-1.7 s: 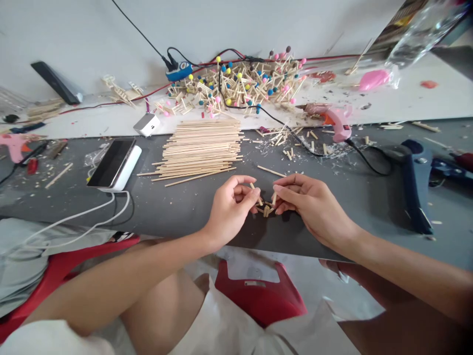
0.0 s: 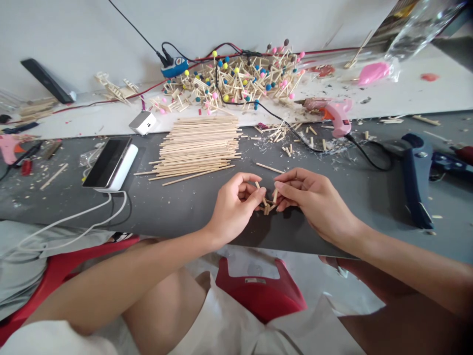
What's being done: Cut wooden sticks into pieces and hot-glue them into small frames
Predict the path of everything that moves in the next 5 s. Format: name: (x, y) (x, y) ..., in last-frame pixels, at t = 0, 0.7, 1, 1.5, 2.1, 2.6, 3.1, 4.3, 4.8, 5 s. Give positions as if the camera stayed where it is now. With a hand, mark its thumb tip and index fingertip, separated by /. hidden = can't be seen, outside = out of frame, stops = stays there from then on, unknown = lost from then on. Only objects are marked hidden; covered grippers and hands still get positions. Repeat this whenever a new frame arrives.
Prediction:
left hand: (270, 189)/(262, 183) (269, 189)/(263, 184) (271, 190)/(264, 184) (270, 190)/(264, 185) (271, 190)/(265, 185) (271, 192)/(263, 187) (270, 192)/(263, 188) (266, 195)/(260, 193) stops
right hand: (272, 183)/(276, 184) (269, 186)/(272, 187) (269, 186)/(272, 187) (268, 187)/(272, 187) (269, 194)/(272, 186) (266, 197)/(267, 188) (266, 197)/(264, 185) (267, 197)/(269, 191) stops

